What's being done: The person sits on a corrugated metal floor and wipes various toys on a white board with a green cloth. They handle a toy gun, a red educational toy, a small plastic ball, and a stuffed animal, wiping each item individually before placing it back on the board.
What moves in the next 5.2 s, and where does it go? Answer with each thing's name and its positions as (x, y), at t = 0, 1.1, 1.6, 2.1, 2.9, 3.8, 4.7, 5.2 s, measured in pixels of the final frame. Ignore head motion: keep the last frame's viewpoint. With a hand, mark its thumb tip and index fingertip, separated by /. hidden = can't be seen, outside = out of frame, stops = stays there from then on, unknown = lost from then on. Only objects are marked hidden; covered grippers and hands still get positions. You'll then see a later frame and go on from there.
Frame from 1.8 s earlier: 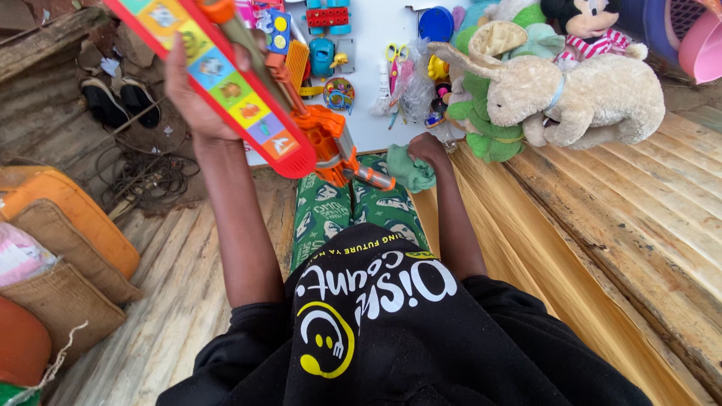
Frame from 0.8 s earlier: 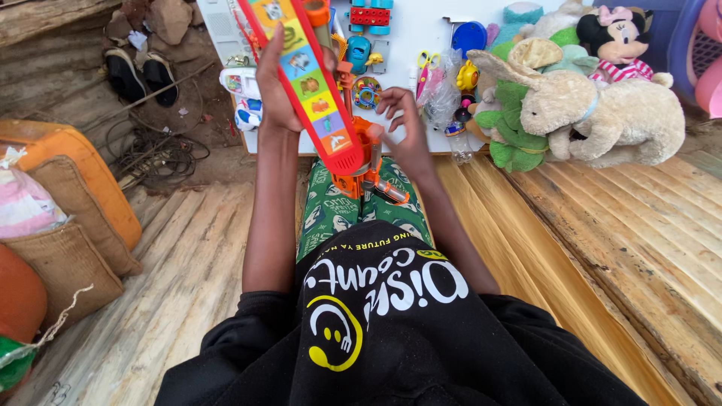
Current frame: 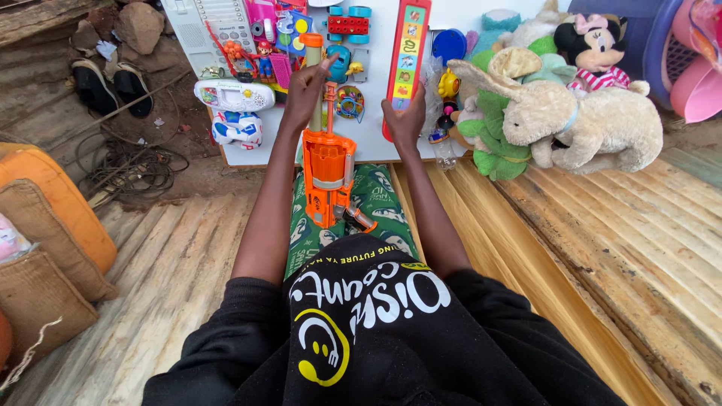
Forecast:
orange toy gun: (328, 160) (323, 141) (321, 136) (291, 112) (245, 119) (335, 140) (292, 125) (212, 106)
red toy with animal pictures: (407, 62) (380, 32) (378, 51) stops
green cloth: hidden hidden hidden (343, 145) (312, 154) (329, 71) (373, 62) (324, 134)
left hand: (325, 61)/(338, 70) (287, 30)/(306, 38) (295, 39)/(288, 16) (308, 137)/(272, 90) (234, 133)/(230, 101) (331, 143)/(323, 113) (295, 154)/(265, 92) (186, 131)/(184, 97)
right hand: (382, 100)/(415, 77) (363, 69)/(384, 55) (325, 164)/(327, 136) (288, 157)/(315, 108) (314, 166)/(322, 136) (328, 76)/(363, 43) (381, 104)/(403, 62) (330, 169)/(340, 123)

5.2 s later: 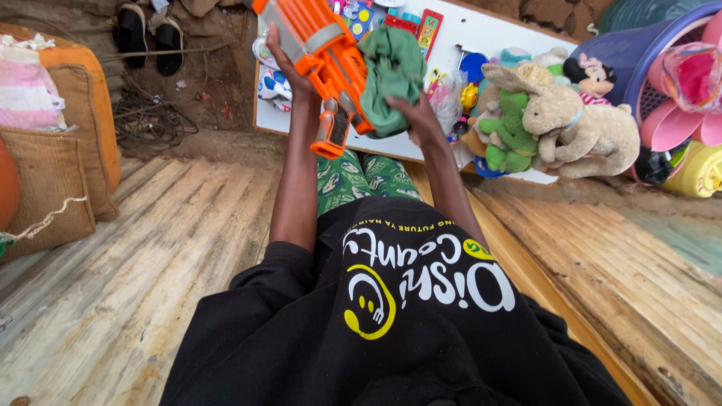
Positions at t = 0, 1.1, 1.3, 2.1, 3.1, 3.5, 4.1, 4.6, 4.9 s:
orange toy gun: (307, 28) (347, 69) (327, 54) (382, 79) (402, 134) (395, 145) (377, 131) (371, 124) (366, 119)
green cloth: (390, 77) (397, 73) (389, 119) (417, 46) (287, 106) (272, 169) (311, 163) (316, 157) (315, 154)
left hand: (281, 40)/(284, 15) (311, 63)/(336, 49) (294, 56)/(323, 35) (346, 69)/(379, 64) (286, 114)/(289, 111) (276, 160)/(274, 161) (323, 152)/(313, 130) (327, 143)/(309, 126) (326, 138)/(305, 123)
right hand: (394, 100)/(403, 73) (387, 69)/(409, 61) (380, 129)/(386, 106) (399, 62)/(423, 37) (467, 111)/(450, 107) (454, 148)/(438, 137) (437, 139)/(430, 124) (424, 129)/(409, 114) (419, 121)/(404, 114)

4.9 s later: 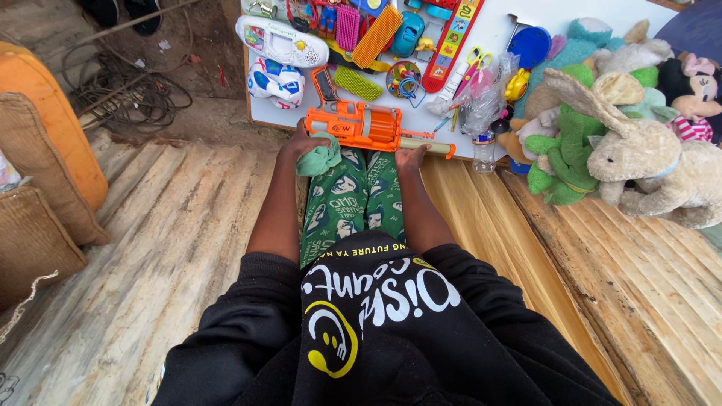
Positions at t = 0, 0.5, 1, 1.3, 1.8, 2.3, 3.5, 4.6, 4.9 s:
orange toy gun: (380, 126) (376, 120) (375, 121) (376, 120) (364, 113) stops
green cloth: (319, 156) (321, 150) (321, 148) (323, 148) (312, 157) (338, 162) (465, 156) (468, 156) (495, 150)
small white tube: (448, 88) (448, 88) (448, 88) (448, 88) (448, 88) (448, 88) (448, 88) (465, 60) (463, 105)
left hand: (332, 141)/(307, 115) (331, 136)/(297, 111) (332, 135)/(296, 110) (334, 135)/(294, 108) (327, 144)/(298, 119) (351, 148)/(344, 140) (458, 93)/(446, 86) (470, 65)/(463, 55) (467, 105)/(467, 87)
right hand: (445, 133)/(427, 116) (433, 126)/(404, 121) (420, 116)/(397, 127) (415, 117)/(392, 126) (417, 119)/(417, 140) (405, 122)/(402, 130) (457, 169)/(474, 143) (464, 169)/(474, 149) (484, 176)/(509, 137)

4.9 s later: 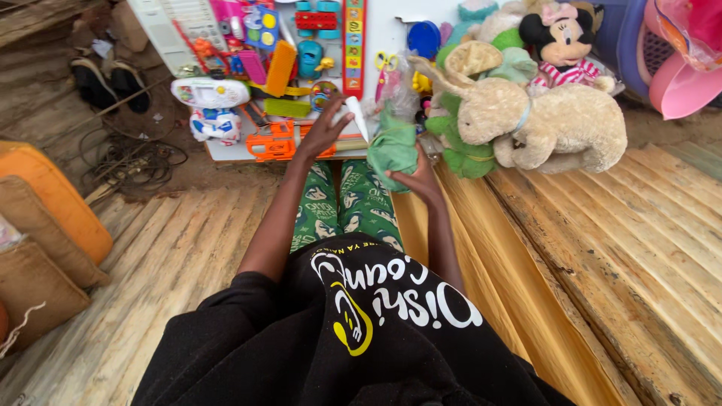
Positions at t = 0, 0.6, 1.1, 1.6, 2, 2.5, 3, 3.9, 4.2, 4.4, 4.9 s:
green cloth: (393, 149) (340, 151) (288, 162) (293, 184) (332, 185) (332, 181) (287, 157) (238, 108) (242, 107) (251, 108) (290, 117)
small white tube: (357, 116) (328, 124) (280, 120) (288, 133) (293, 178) (322, 136) (317, 74) (301, 9) (299, 7) (298, 21) (298, 21)
left hand: (353, 116)/(352, 101) (315, 131)/(330, 114) (275, 142)/(286, 118) (273, 143)/(291, 133) (278, 175)/(305, 159) (306, 140)/(320, 138) (279, 129)/(292, 118) (219, 87)/(233, 72) (222, 84)/(237, 71) (228, 80)/(244, 73) (273, 87)/(284, 80)
right hand: (387, 175)/(404, 135) (328, 149)/(351, 123) (271, 157)/(296, 123) (279, 179)/(292, 158) (330, 167)/(324, 154) (316, 157)/(319, 150) (316, 73)/(321, 72) (294, 17)/(306, 16) (295, 24)/(302, 18) (287, 51)/(294, 42) (364, 118)/(388, 94)

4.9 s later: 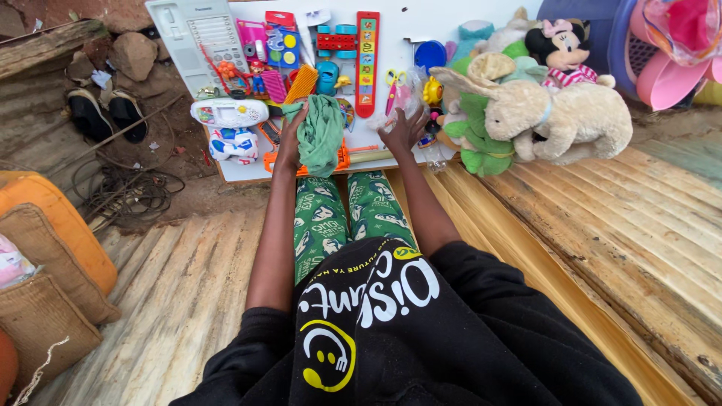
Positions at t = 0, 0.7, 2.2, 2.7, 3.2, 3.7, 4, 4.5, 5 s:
green cloth: (319, 134) (326, 133) (348, 165) (335, 166) (355, 160) (321, 144) (320, 210) (323, 199) (333, 182)
yellow and pink scissors: (393, 86) (393, 86) (362, 119) (310, 127) (298, 120) (319, 163) (279, 147) (294, 133) (313, 133)
left hand: (304, 106)/(310, 99) (313, 101)/(321, 98) (346, 121)/(349, 122) (303, 145)/(318, 133) (289, 127)/(301, 110) (295, 150)/(312, 126) (268, 159)/(288, 128) (283, 148)/(303, 125) (305, 147)/(322, 130)
right hand: (378, 132)/(400, 107) (403, 104)/(411, 93) (362, 123)/(359, 116) (346, 144)/(347, 131) (365, 149)/(346, 134) (309, 156)/(333, 118) (314, 213)/(319, 175) (300, 208)/(310, 170) (327, 150)/(346, 136)

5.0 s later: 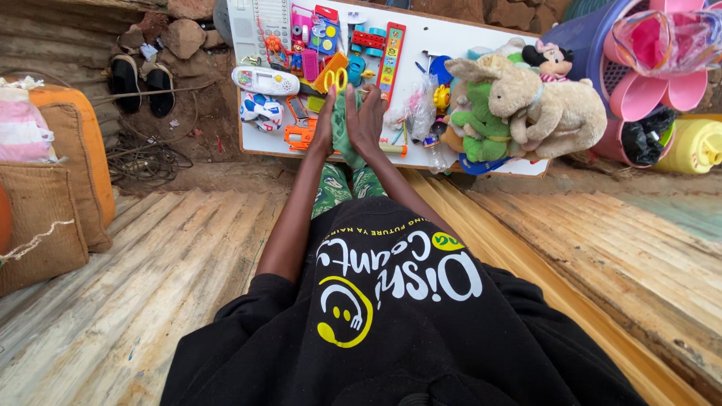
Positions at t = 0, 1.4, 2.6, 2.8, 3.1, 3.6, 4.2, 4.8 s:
green cloth: (346, 130) (312, 93) (351, 89) (355, 90) (356, 88) (358, 96) (376, 141) (374, 131)
yellow and pink scissors: (336, 86) (371, 60) (364, 62) stops
yellow plastic toy: (441, 97) (441, 97) (433, 93) (427, 94) (428, 91) (424, 88) (387, 101) (360, 86)
left hand: (328, 92)/(344, 86) (313, 62)/(318, 63) (346, 53)/(354, 53) (349, 53)/(356, 54) (351, 49)/(358, 51) (363, 68)/(367, 54) (390, 101)/(390, 96) (358, 94)/(364, 91)
right hand: (349, 91)/(365, 88) (375, 49)/(377, 45) (419, 95)/(437, 87) (424, 88)/(432, 88) (429, 86)/(435, 83) (428, 96)/(431, 92) (397, 80)/(397, 80) (375, 128)/(379, 102)

